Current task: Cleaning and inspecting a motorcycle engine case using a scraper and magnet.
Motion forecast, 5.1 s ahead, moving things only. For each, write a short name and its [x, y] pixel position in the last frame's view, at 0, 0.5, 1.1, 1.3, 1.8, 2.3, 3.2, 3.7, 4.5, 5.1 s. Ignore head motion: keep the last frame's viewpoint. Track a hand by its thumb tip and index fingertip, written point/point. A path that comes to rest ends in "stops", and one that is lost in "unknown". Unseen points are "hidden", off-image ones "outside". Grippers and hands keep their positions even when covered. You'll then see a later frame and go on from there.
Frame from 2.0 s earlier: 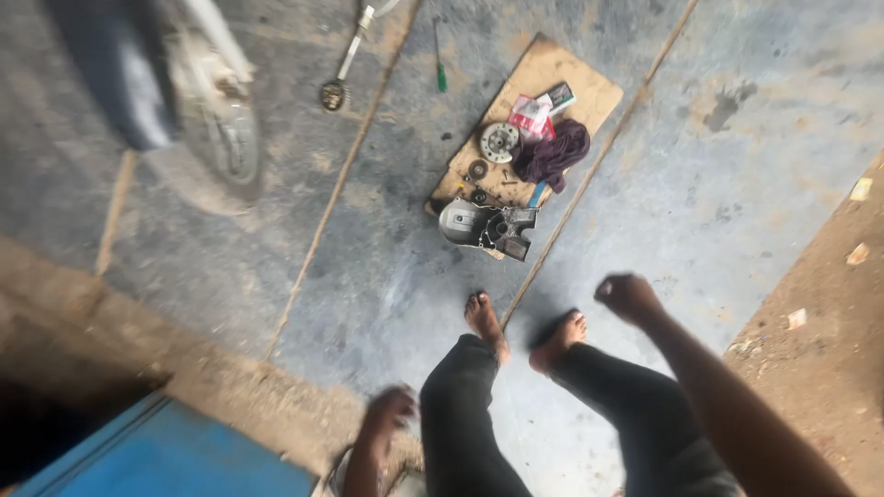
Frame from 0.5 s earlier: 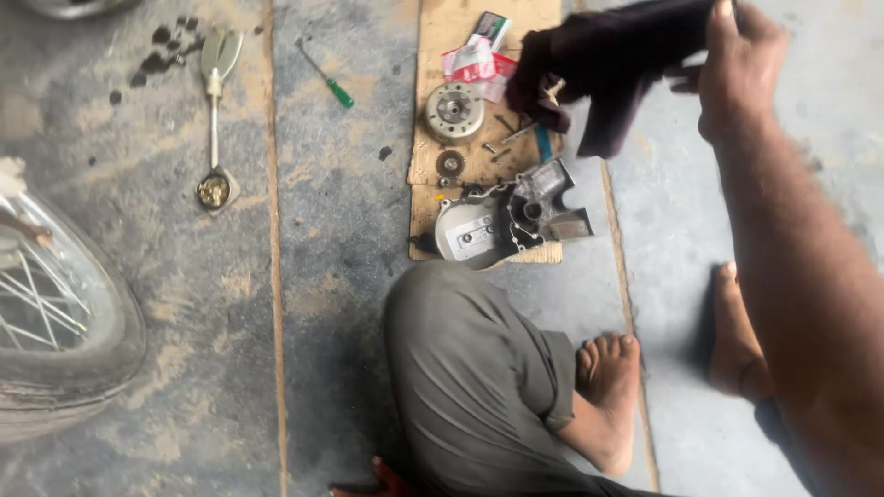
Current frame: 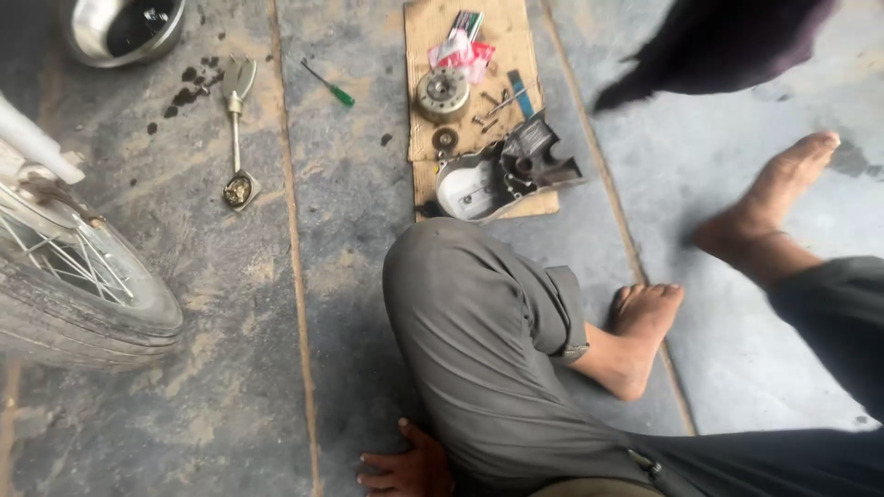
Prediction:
purple cloth rag: [645, 30] [757, 83] [668, 183] [662, 189] [643, 195] [643, 179] stops
metal engine case cover: [503, 175] [503, 175] [510, 195] [510, 195] [497, 197] [491, 159] [475, 145] [489, 125] [478, 124] [476, 132]
blue hacksaw blade scraper: [521, 94] [521, 94] [521, 94] [521, 94] [521, 94] [533, 96] [625, 64] [569, 95] [567, 72] [552, 116]
left hand: [401, 419]/[365, 457] [356, 423]/[343, 443] [467, 217]/[449, 217] [453, 212]/[447, 200] [431, 169]/[423, 149] [420, 165]/[413, 136] [413, 162]/[392, 133] [443, 150]/[415, 119] [440, 146]/[412, 114] [422, 144]/[396, 117]

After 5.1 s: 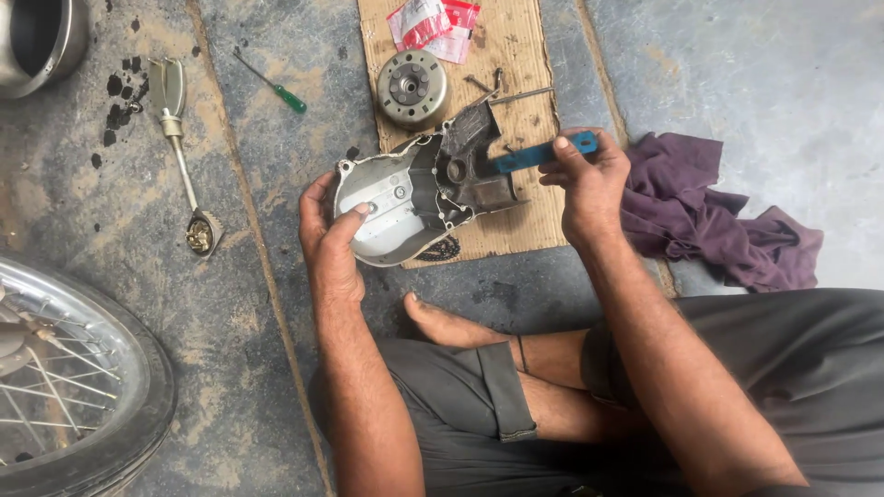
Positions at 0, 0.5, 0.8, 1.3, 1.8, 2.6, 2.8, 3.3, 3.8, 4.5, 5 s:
metal engine case cover: [428, 193] [435, 204] [442, 210] [450, 207] [452, 208] [447, 214] [448, 212] [447, 212] [447, 216] [440, 215] [441, 210]
blue hacksaw blade scraper: [539, 155] [577, 122] [577, 130] [556, 134] [573, 132] [539, 131] [526, 139] [520, 142] [527, 149] [538, 142] [499, 152]
left hand: [365, 213]/[333, 173] [350, 203]/[338, 184] [357, 198]/[356, 191] [368, 200]/[365, 192] [370, 200]/[364, 190] [364, 197]/[360, 186] [366, 198]/[362, 187] [368, 197]/[360, 184] [367, 199]/[361, 188] [361, 202]/[358, 192] [358, 198]/[357, 193]
right hand: [559, 141]/[562, 138] [563, 126]/[559, 126] [569, 132]/[567, 133] [558, 138]/[557, 139] [562, 147]/[569, 142] [524, 155]/[527, 153] [517, 158]/[521, 160] [518, 164]/[520, 168] [521, 164]/[523, 166] [529, 160]/[528, 163] [487, 177]/[489, 174]

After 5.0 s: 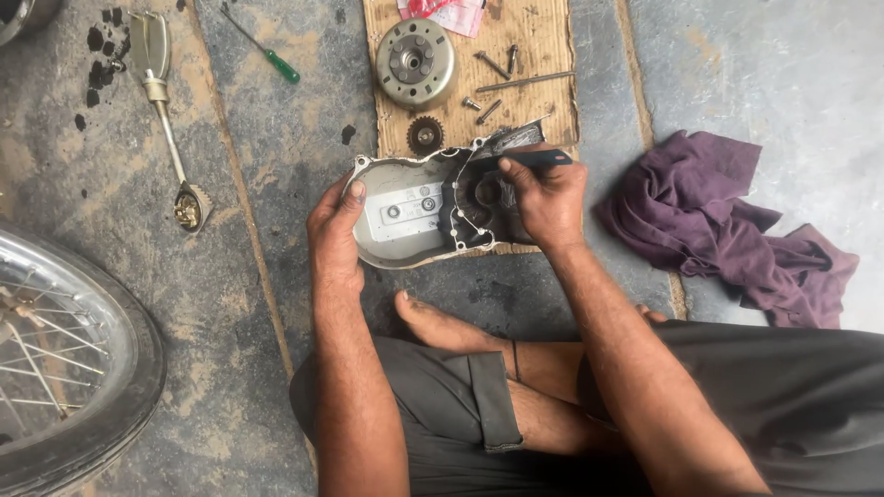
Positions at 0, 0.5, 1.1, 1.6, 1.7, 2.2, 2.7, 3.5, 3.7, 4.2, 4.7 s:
blue hacksaw blade scraper: [522, 162] [517, 156] [604, 137] [551, 119] [527, 112] [517, 123] stops
thin metal rod: [525, 81] [525, 81] [525, 81] [525, 81] [525, 81] [536, 78] [568, 138] [521, 190] [510, 187] [498, 188] [499, 191]
left hand: [359, 187]/[358, 177] [363, 186]/[362, 173] [367, 182]/[364, 172] [375, 189]/[369, 173] [373, 190]/[366, 172] [368, 190]/[366, 176] [362, 175]/[359, 160] [354, 174]/[356, 159] [358, 175]/[353, 150] [361, 174]/[357, 150] [368, 178]/[368, 156]
right hand: [502, 167]/[504, 163] [497, 163]/[498, 167] [590, 133]/[597, 135] [559, 130]/[563, 125] [542, 126]/[554, 130] [588, 93]/[564, 89] [578, 138]/[592, 138] [544, 181]/[539, 177] [542, 186]/[533, 176] [554, 195]/[524, 182] [548, 205]/[522, 187]

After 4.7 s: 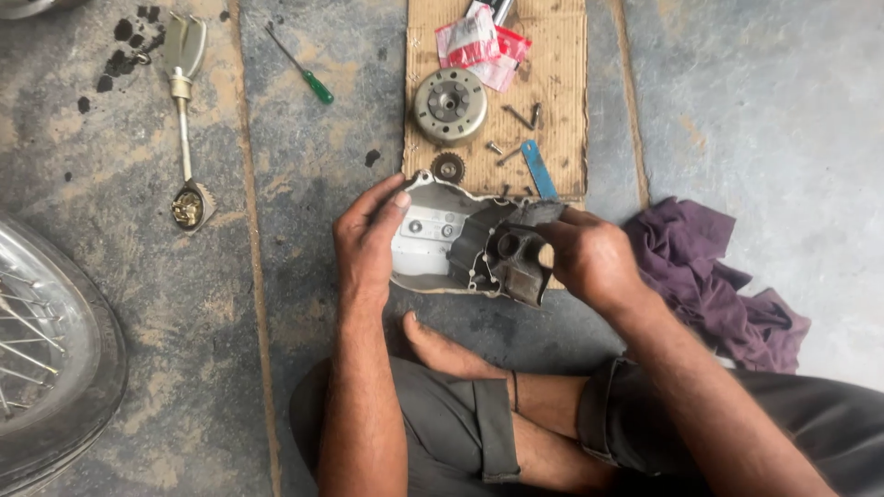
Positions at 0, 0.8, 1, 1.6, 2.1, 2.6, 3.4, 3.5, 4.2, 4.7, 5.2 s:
thin metal rod: [532, 228] [523, 223] [511, 226] [529, 220] [518, 220] [520, 220] [512, 207] [511, 209] [509, 213] hidden hidden
left hand: [403, 200]/[400, 180] [386, 193]/[383, 180] [386, 192]/[384, 181] [382, 194]/[379, 182] [382, 195]/[381, 185] [376, 192]/[379, 190] [388, 192]/[385, 182] [387, 190]/[384, 179] [391, 191]/[388, 179] [389, 192]/[386, 177] [379, 189]/[379, 177]
right hand: [554, 248]/[534, 228] [540, 251]/[528, 228] [533, 247]/[516, 225] [540, 245]/[527, 222] [536, 251]/[525, 227] [538, 248]/[525, 230] [527, 237]/[524, 215] [529, 242]/[522, 216] [548, 230]/[533, 225] [535, 232]/[508, 217] [524, 248]/[512, 226]

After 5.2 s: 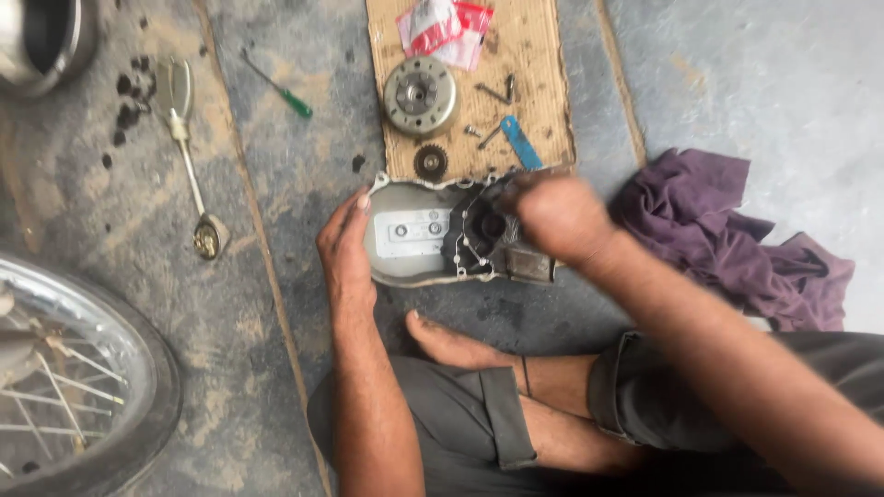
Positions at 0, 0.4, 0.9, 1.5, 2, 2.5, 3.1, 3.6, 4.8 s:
thin metal rod: hidden hidden hidden hidden hidden [499, 247] [499, 254] hidden [471, 230]
right hand: [520, 230]/[504, 210] [516, 210]/[509, 207] [505, 218]/[488, 208] [494, 229]/[485, 215] [489, 232]/[484, 219] [531, 276]/[507, 254] [515, 292]/[502, 256] [500, 276]/[489, 253] [495, 262]/[490, 252]

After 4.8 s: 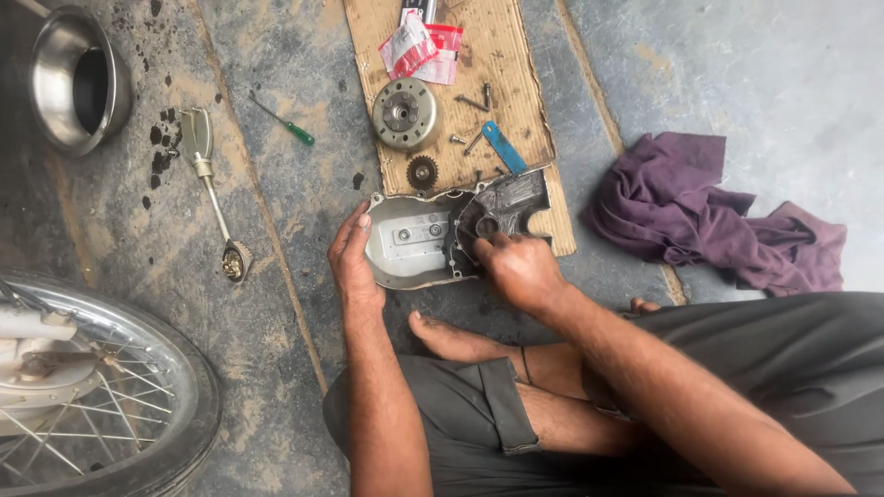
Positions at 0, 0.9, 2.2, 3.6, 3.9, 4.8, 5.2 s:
metal engine case cover: [456, 232] [461, 234] [454, 241] [438, 243] [440, 241] [448, 233] [456, 236]
thin metal rod: [471, 236] [540, 244] [533, 226] [563, 198] [547, 203] [551, 212] [526, 209]
left hand: [367, 218]/[367, 204] [372, 216]/[377, 204] [405, 253]/[385, 227] [384, 236]/[373, 203] [384, 234]/[372, 201] [379, 230]/[372, 199] [392, 239]/[384, 209]
right hand: [497, 266]/[492, 257] [557, 254]/[545, 239] [551, 238]/[546, 228] [592, 211]/[590, 210] [584, 218]/[566, 203] [579, 220]/[559, 208] [538, 229]/[534, 213]

